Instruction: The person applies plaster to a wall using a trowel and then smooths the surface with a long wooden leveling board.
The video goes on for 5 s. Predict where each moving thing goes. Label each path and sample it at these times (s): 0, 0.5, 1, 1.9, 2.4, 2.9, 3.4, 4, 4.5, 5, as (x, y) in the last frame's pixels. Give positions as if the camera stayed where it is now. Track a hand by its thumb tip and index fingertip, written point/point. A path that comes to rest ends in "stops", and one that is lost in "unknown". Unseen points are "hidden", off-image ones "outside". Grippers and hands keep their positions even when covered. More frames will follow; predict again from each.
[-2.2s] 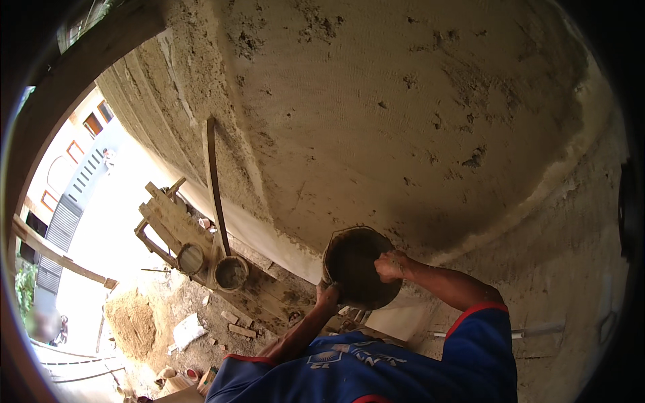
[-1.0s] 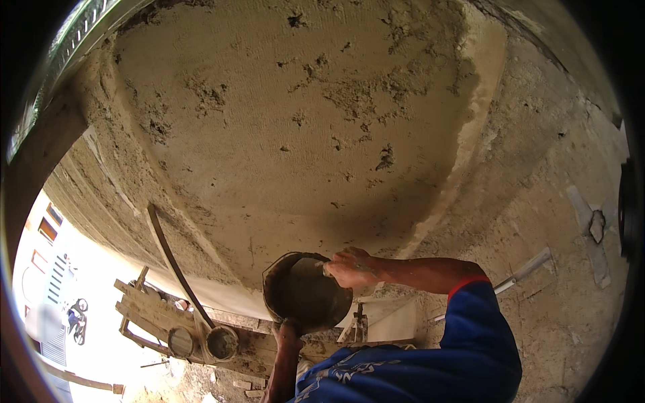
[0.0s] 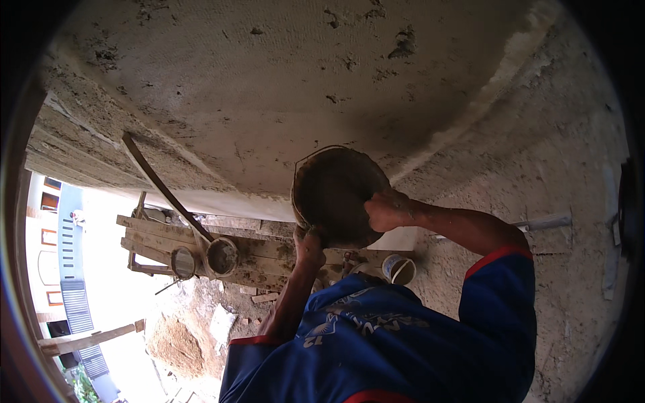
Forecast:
mortar-coated bucket with wire handle: (341, 197) (364, 206) (383, 222) (373, 242) (369, 249) (361, 254) (357, 255) (360, 255) (354, 254) (352, 253)
steel trowel with wooden handle: (358, 200) (388, 190) (389, 223) (399, 242) (365, 257) (378, 250) (360, 258) (362, 258) (371, 258) (355, 258)
left hand: (318, 230)/(319, 226) (336, 233)/(336, 230) (361, 237)/(361, 229) (351, 246)/(354, 236) (350, 249)/(352, 243) (345, 254)/(347, 248) (341, 255)/(343, 251) (344, 255)/(344, 248) (339, 254)/(340, 249) (338, 252)/(340, 246)
right hand: (372, 223)/(375, 220) (408, 205)/(409, 200) (411, 237)/(413, 229) (399, 257)/(404, 250) (370, 267)/(372, 266) (380, 258)/(381, 257) (358, 268)/(360, 269) (361, 267)/(364, 264) (374, 269)/(376, 265) (363, 269)/(365, 266)

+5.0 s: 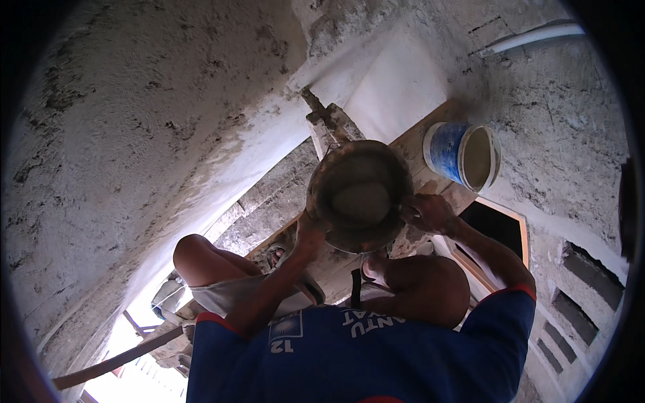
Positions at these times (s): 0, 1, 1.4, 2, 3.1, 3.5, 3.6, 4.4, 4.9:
mortar-coated bucket with wire handle: (360, 196) (360, 200) (367, 197) (363, 201) (309, 196) (282, 216) (278, 229) (252, 209) (255, 216)
steel trowel with wooden handle: (373, 204) (376, 58) (393, 189) (363, 181) (325, 196) (287, 209) (289, 212) (248, 183) (263, 215)
left hand: (332, 221)/(327, 204) (331, 225)/(326, 208) (341, 223)/(334, 203) (332, 219)/(328, 206) (303, 234)/(291, 218) (283, 258)/(274, 248) (281, 267)/(273, 255) (262, 252)/(252, 245) (282, 268)/(272, 256)
right hand: (406, 216)/(405, 203) (444, 52)/(424, 29) (416, 186)/(406, 177) (426, 167)/(405, 144) (359, 189)/(347, 179) (334, 184)/(307, 170) (331, 180)/(306, 166) (280, 168)/(268, 166) (292, 193)/(282, 188)

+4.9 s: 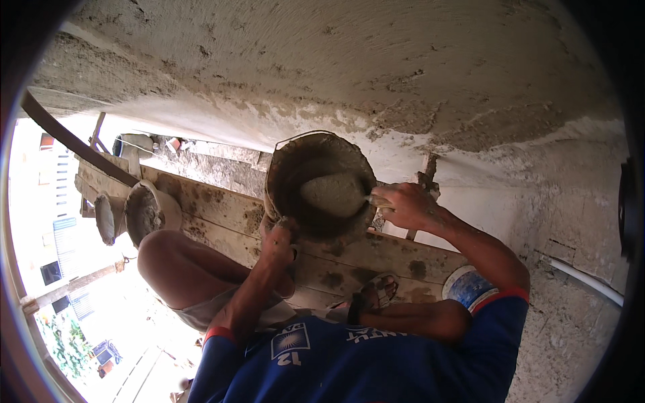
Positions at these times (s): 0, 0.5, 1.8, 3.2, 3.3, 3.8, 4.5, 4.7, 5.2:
mortar-coated bucket with wire handle: (319, 186) (303, 183) (340, 208) (374, 218) (365, 220) (441, 222) (442, 209) (445, 232) (524, 277)
steel trowel with wooden handle: (345, 196) (378, 156) (392, 199) (451, 202) (555, 116) (465, 222) (537, 280) (615, 157) (556, 242)
left hand: (290, 244)/(294, 227) (284, 233)/(280, 227) (306, 239)/(304, 225) (337, 248)/(340, 229) (326, 250)/(329, 232) (396, 235)/(401, 217) (388, 233)/(389, 220) (385, 257)/(387, 231) (456, 327)/(459, 261)
right hand: (387, 209)/(382, 197) (423, 164)/(418, 152) (469, 201)/(460, 178) (513, 215)/(509, 199) (586, 179)/(583, 163) (477, 254)/(479, 243) (576, 305)/(580, 268) unknown

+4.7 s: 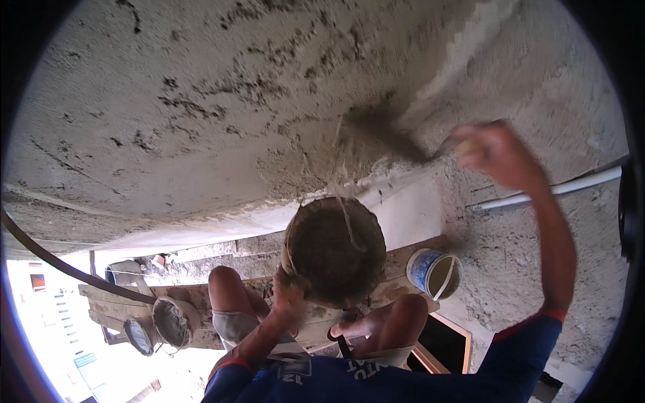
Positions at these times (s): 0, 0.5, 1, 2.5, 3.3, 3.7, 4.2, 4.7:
mortar-coated bucket with wire handle: (334, 252) (349, 261) (316, 252) (255, 264) (235, 297) (226, 287) (187, 291) (219, 295)
steel trowel with wooden handle: (403, 144) (378, 228) (336, 264) (300, 276) (251, 20) (261, 226) (230, 295) (176, 291)
left hand: (303, 280)/(301, 268) (311, 295)/(306, 270) (280, 289)/(280, 265) (228, 315)/(222, 284) (226, 346)/(217, 323) (209, 340)/(197, 308) (178, 353)/(168, 312) (216, 344)/(210, 330)
right hand: (465, 155)/(458, 145) (414, 249)/(406, 230) (396, 268)/(378, 248) (349, 278)/(327, 261) outside (303, 215)/(285, 200) (280, 297)/(253, 271) (210, 247)/(200, 223)

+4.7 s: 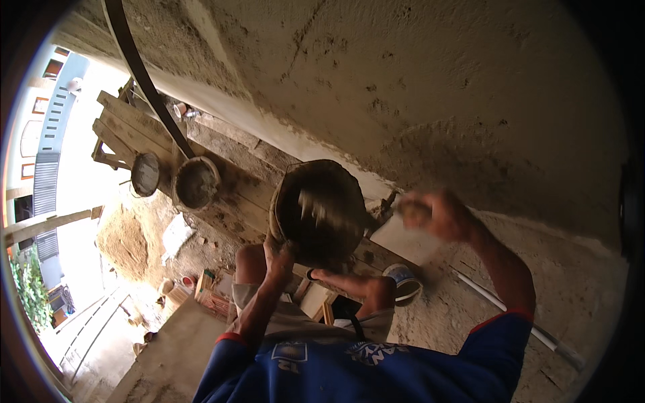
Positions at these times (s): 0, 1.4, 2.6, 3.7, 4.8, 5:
mortar-coated bucket with wire handle: (317, 213) (350, 225) (427, 260) (426, 268) (420, 254) (403, 252)
steel trowel with wooden handle: (351, 215) (380, 246) (419, 271) (471, 265) (471, 291) (458, 295)
left hand: (289, 242)/(286, 229) (319, 250)/(315, 229) (387, 279)/(387, 245) (396, 284)/(390, 254) (392, 268)/(389, 243) (373, 251)/(371, 239)
right hand: (410, 222)/(404, 203) (432, 262)/(428, 240) (441, 293)/(440, 277) (483, 289)/(486, 273) (492, 318)/(499, 299) (492, 305)/(493, 287)

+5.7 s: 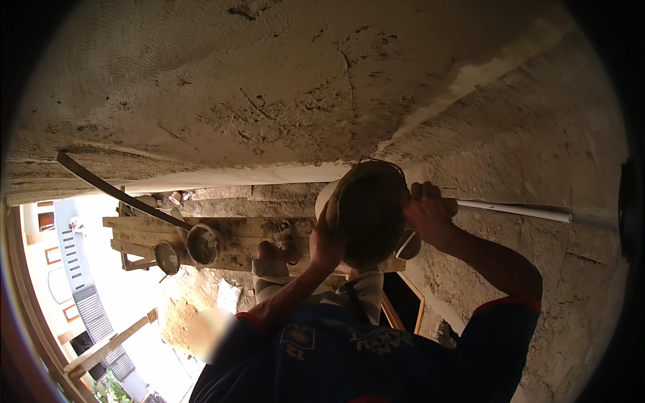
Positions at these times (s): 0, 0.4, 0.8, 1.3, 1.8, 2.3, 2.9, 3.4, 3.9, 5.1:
mortar-coated bucket with wire handle: (365, 214) (374, 217) (359, 210) (360, 222) (387, 219) (369, 214) (330, 221) (351, 216) (340, 212) (288, 219)
steel trowel with wooden handle: (394, 198) (387, 238) (388, 216) (534, 86) (420, 208) (373, 225) (384, 143) (393, 197) (356, 227) (325, 192)
left hand: (343, 230)/(327, 202) (350, 231)/(337, 200) (327, 230)/(322, 212) (324, 236)/(321, 220) (355, 238)/(346, 207) (331, 236)/(322, 207) (307, 241)/(301, 226) (325, 238)/(308, 211) (306, 237)/(292, 205) (265, 254)/(255, 231)
right hand: (418, 209)/(416, 198) (405, 248)/(400, 240) (437, 237)/(432, 210) (592, 150)/(588, 110) (434, 231)/(430, 216) (406, 245)/(399, 227) (451, 163)/(445, 133) (429, 214)/(423, 199) (380, 241)/(372, 226) (354, 194)/(338, 178)

